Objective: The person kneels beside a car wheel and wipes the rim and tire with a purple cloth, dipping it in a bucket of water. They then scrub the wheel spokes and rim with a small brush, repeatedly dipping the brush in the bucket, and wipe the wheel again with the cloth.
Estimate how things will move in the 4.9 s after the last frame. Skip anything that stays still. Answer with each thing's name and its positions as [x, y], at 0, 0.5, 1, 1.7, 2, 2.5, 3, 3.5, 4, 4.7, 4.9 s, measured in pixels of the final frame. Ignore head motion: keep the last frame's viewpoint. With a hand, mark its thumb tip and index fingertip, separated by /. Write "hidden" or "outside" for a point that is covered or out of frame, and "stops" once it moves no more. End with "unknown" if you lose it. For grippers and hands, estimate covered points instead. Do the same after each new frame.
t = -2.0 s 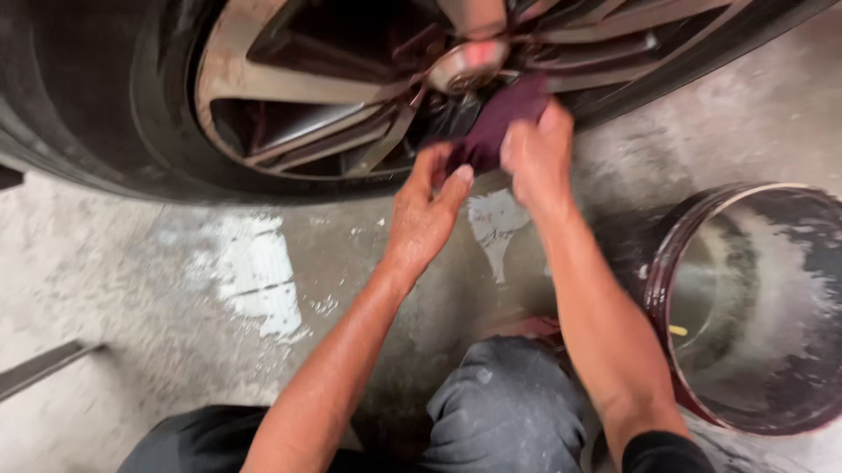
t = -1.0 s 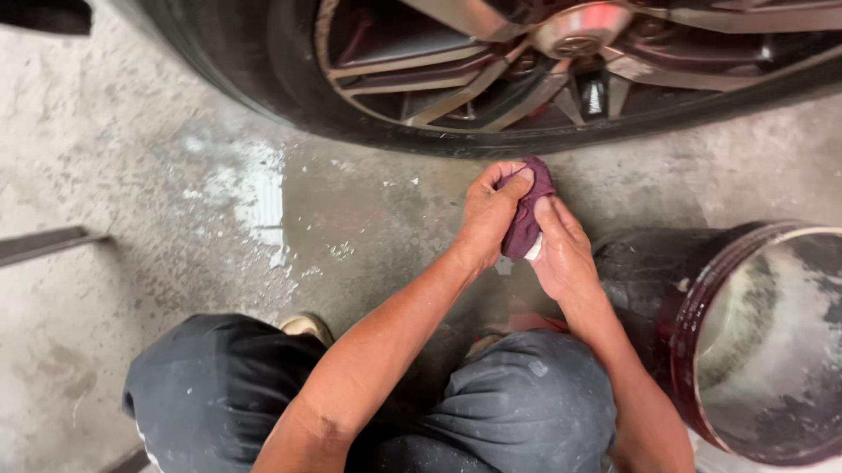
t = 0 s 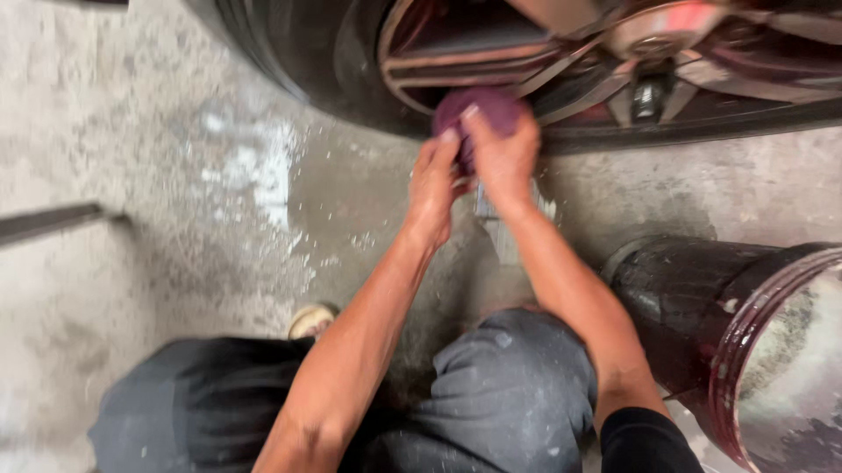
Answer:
purple cloth: [476, 113] [479, 111] [458, 138] [472, 80] [473, 92] [496, 50] [513, 52] [456, 12] outside [650, 33] outside
small white soap piece: [517, 193] [495, 162] hidden hidden hidden hidden hidden hidden hidden hidden outside
left hand: [448, 137]/[460, 144] [469, 116]/[454, 124] [450, 162]/[447, 163] [410, 127]/[419, 113] [448, 130]/[459, 111] [449, 108]/[463, 89] [474, 121]/[489, 114] [415, 96]/[435, 82] [440, 91]/[491, 47] [451, 90]/[477, 67] [460, 94]/[480, 73]
right hand: [470, 111]/[482, 97] [492, 85]/[481, 84] [460, 134]/[455, 136] [417, 109]/[449, 113] [476, 88]/[491, 106] [473, 75]/[507, 44] [480, 82]/[507, 37] [421, 36]/[447, 46] outside [691, 1]/outside outside

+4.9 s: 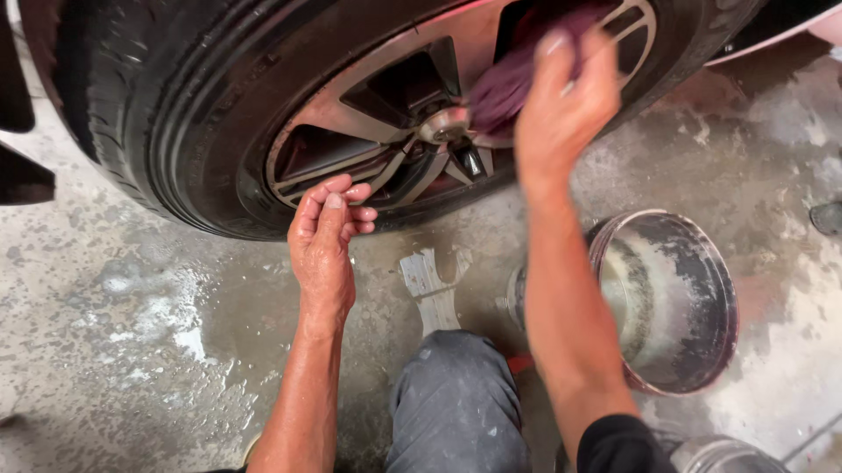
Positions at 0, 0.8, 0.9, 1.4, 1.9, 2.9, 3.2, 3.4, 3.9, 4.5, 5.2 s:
purple cloth: [516, 79] [463, 141] [474, 131] [500, 120] [491, 137] [410, 238] [417, 277] [415, 254] [429, 303] [626, 267] [596, 278]
small white soap piece: [567, 88] [550, 104] [548, 105] [540, 113] hidden hidden hidden hidden [464, 296] hidden hidden
left hand: [334, 196]/[344, 179] [366, 201]/[375, 185] [370, 204]/[378, 189] [388, 213]/[395, 199] [398, 236]/[404, 228] [387, 238]/[403, 232] [409, 246]/[419, 239] [410, 250]/[442, 249] [426, 273]/[438, 278] [604, 254]/[577, 228] [444, 284]/[446, 267]
right hand: [558, 41]/[568, 44] [481, 120]/[491, 92] [510, 104]/[520, 71] [545, 113]/[550, 103] [537, 125]/[547, 123] [430, 237]/[426, 234] [465, 260]/[461, 236] [436, 269]/[448, 231] [459, 280]/[455, 268] [495, 304]/[485, 293] [620, 326]/[609, 306]

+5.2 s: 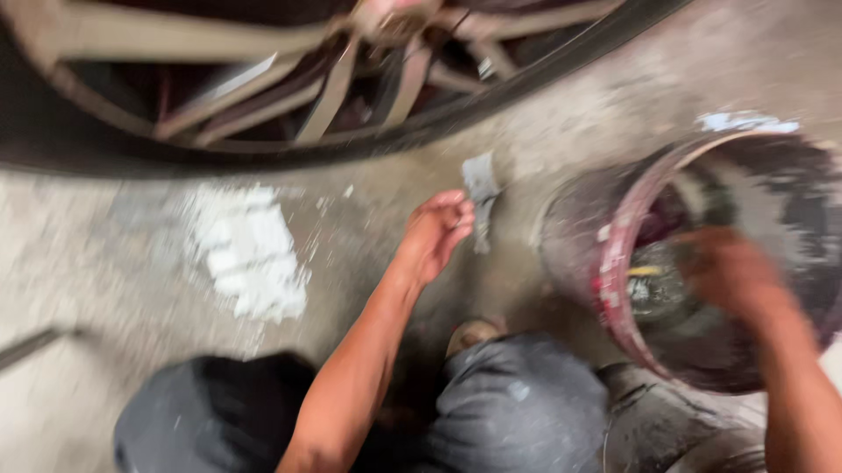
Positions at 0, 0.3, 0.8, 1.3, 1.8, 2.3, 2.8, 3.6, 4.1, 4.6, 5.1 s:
yellow toothbrush: [643, 271] [613, 254] [558, 224] [497, 190] [488, 142] hidden hidden outside outside outside [598, 63]
small white soap piece: hidden [453, 201] [461, 177] [472, 143] hidden hidden hidden hidden hidden hidden hidden
left hand: [455, 218]/[460, 196] [457, 206]/[464, 185] [438, 176]/[453, 182] [438, 106]/[483, 118] [386, 104]/[401, 110] [387, 131]/[402, 140] [421, 162]/[425, 168] [398, 173]/[403, 182] [399, 177]/[405, 186] [398, 179]/[403, 186] [371, 195]/[377, 202]
right hand: [689, 274]/[679, 246] [609, 312]/[605, 293] [632, 254]/[625, 233] [537, 238]/[522, 190] [530, 196]/[520, 135] unknown

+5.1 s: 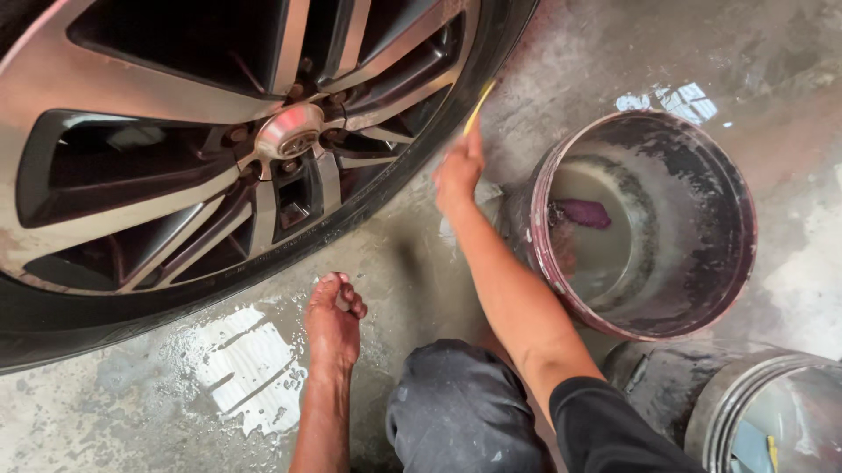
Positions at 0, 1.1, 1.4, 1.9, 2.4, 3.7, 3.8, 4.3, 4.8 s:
yellow toothbrush: [478, 109] [472, 117] [423, 185] [465, 133] hidden [387, 220] [374, 230] [338, 249] [371, 225]
left hand: [332, 277]/[339, 280] [347, 273]/[354, 278] [344, 275]/[351, 278] [340, 284]/[348, 288] [351, 284]/[358, 286] [331, 291]/[341, 293] [327, 296]/[339, 299] stops
right hand: [460, 143]/[473, 110] [460, 147]/[451, 144] [433, 205]/[424, 201] [459, 143]/[446, 144] [474, 108]/[474, 120] [399, 225]/[408, 223] [384, 233]/[391, 229] [380, 238]/[376, 229] [380, 223]/[384, 218]

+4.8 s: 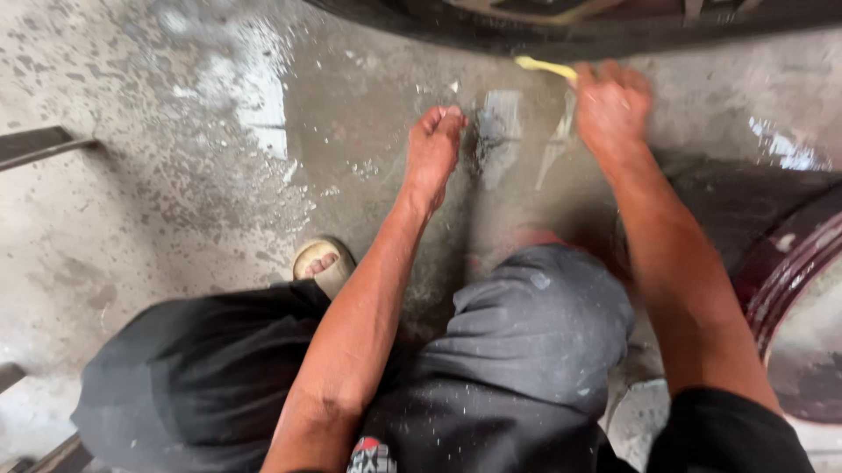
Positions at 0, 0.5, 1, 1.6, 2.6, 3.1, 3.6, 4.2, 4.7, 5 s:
yellow toothbrush: [550, 68] [428, 39] outside hidden hidden hidden hidden outside [657, 65] [540, 68]
left hand: [455, 115]/[463, 128] [457, 112]/[459, 123] [465, 106]/[462, 116] [467, 109]/[466, 117] [470, 137]/[464, 144] [467, 145]/[458, 146] [462, 149]/[453, 149] [449, 155]/[437, 155] [439, 164]/[430, 163] [446, 161]/[437, 162]
right hand: [562, 75]/[571, 72] [463, 47]/[474, 38] [375, 7]/[407, 4] unknown

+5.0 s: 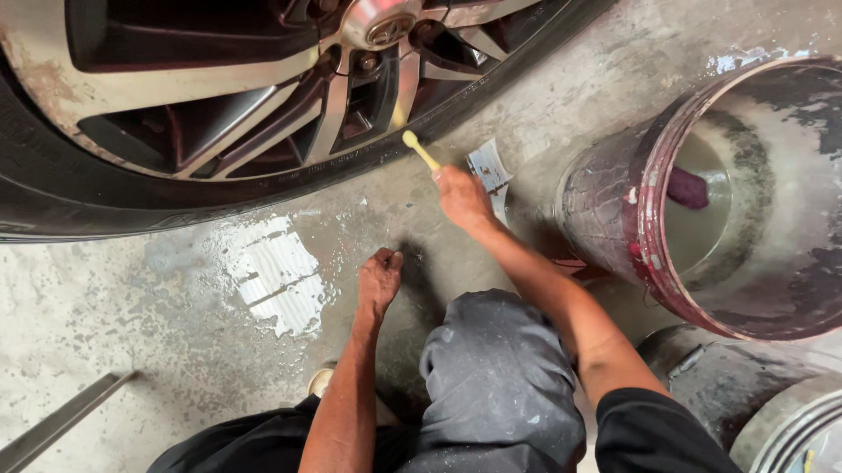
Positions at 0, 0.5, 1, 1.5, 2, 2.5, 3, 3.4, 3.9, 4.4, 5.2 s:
purple cloth: [687, 188] [687, 188] [687, 188] [687, 188] [687, 188] [640, 144] [573, 80] outside [264, 103] [401, 65] [324, 148]
yellow toothbrush: [424, 154] [453, 102] [410, 241] [415, 246] [456, 261] [477, 245] [558, 181] [434, 225] [450, 276] hidden hidden
left hand: [397, 253]/[394, 256] [396, 245]/[401, 244] [371, 211]/[390, 212] [365, 211]/[376, 219] [414, 198]/[414, 194] [426, 182]/[429, 178] [510, 17]/[519, 3] [402, 126]/[415, 122] [459, 183]/[473, 184] [466, 196]/[482, 194] [476, 222]/[483, 221]
right hand: [440, 175]/[442, 177] [456, 125]/[463, 130] [430, 253]/[441, 255] [424, 251]/[429, 255] [715, 128]/[709, 137] [650, 208]/[647, 195] [535, 145]/[567, 50] outside [280, 129]/[228, 141] [399, 95]/[362, 93] [340, 167]/[306, 151]

